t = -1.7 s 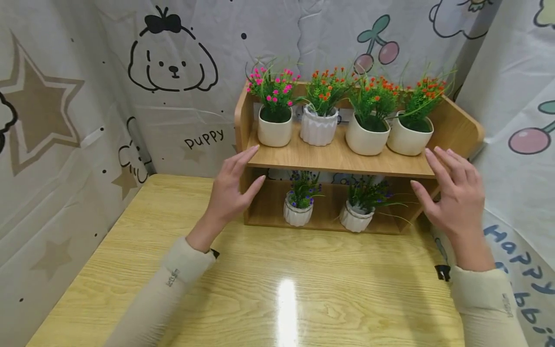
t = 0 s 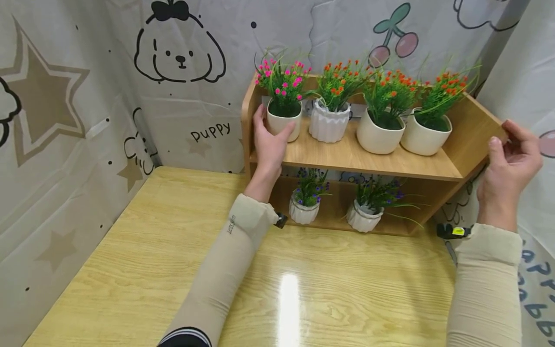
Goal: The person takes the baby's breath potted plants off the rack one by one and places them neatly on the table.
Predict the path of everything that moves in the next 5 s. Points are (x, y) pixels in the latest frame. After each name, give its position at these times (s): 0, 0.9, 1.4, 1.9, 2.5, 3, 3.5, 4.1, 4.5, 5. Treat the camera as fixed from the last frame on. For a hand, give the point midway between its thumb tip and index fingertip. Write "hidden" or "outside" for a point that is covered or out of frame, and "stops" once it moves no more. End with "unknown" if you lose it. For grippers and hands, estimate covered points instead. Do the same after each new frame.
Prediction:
pink-flowered plant in smooth cream pot: (284, 110) (284, 109) (285, 109) (286, 112) (287, 117) (275, 128) (233, 136) (192, 139) (191, 147) (194, 159)
left hand: (277, 114) (282, 113) (282, 114) (283, 116) (284, 122) (272, 133) (232, 145) (193, 150) (191, 154) (193, 164)

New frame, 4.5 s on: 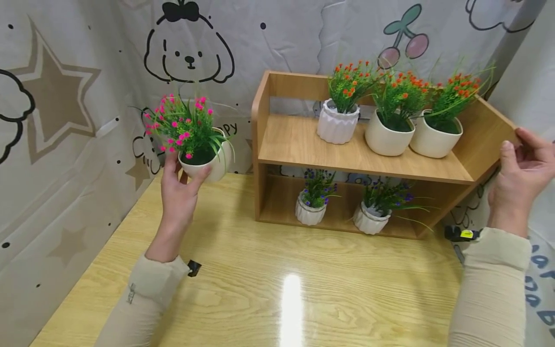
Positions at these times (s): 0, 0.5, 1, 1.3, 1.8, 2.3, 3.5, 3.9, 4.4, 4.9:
pink-flowered plant in smooth cream pot: (200, 147) (204, 159) (209, 170) (212, 174) (221, 181) (229, 190) (231, 192) stops
left hand: (200, 154) (201, 164) (206, 175) (209, 178) (218, 184) (226, 193) (228, 199) (226, 195) (205, 172) (273, 155)

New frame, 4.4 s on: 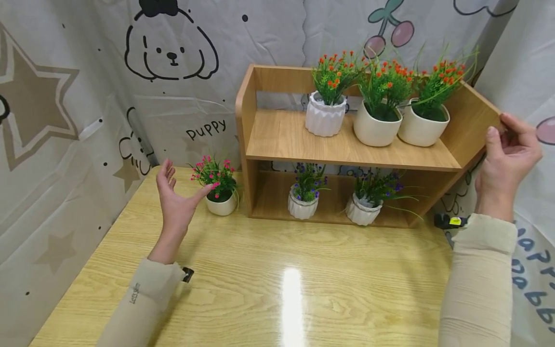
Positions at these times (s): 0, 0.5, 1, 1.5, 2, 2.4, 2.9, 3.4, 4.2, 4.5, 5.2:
orange-flowered plant in ribbed white pot: (327, 101) (327, 101) (327, 101) (327, 101) (329, 102) (330, 103) (329, 105) (328, 108) (329, 126) (324, 136) (276, 166)
left hand: (193, 171) (259, 151) (309, 120) (316, 110) (321, 110) (321, 111) (322, 112) (321, 115) (324, 134) (317, 143) (271, 177)

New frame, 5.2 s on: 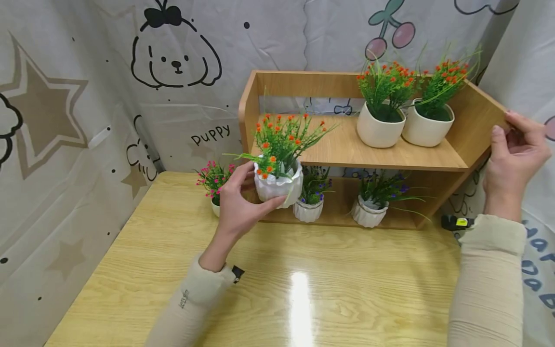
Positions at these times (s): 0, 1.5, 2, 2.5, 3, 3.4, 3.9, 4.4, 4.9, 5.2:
orange-flowered plant in ribbed white pot: (279, 169) (167, 178) (172, 181) (178, 185) (187, 189) stops
left hand: (274, 179) (171, 187) (175, 188) (180, 190) (187, 192) (191, 195) (189, 198) stops

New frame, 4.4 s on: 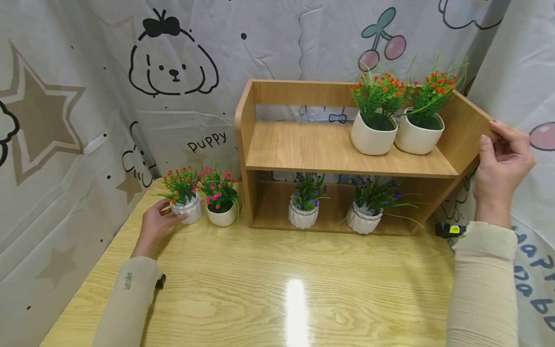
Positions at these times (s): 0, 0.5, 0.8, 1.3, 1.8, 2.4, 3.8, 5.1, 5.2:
orange-flowered plant in smooth cream pot: (376, 120) (376, 120) (376, 120) (376, 120) (376, 120) (376, 120) (377, 119) (365, 116) (361, 116)
left hand: (184, 206) (183, 206) (182, 206) (158, 183) (220, 157) (320, 135) (367, 123) (357, 125) (354, 126)

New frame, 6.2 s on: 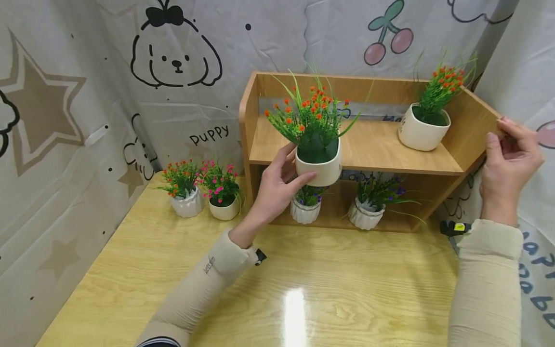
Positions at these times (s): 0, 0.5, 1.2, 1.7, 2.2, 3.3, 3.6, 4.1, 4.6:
orange-flowered plant in smooth cream pot: (317, 146) (271, 170) (232, 195) (219, 205) (211, 215) (209, 227) (209, 227) (209, 230) (207, 235)
left hand: (307, 157) (263, 183) (226, 209) (213, 216) (207, 222) (204, 230) (205, 232) (203, 233) (200, 238)

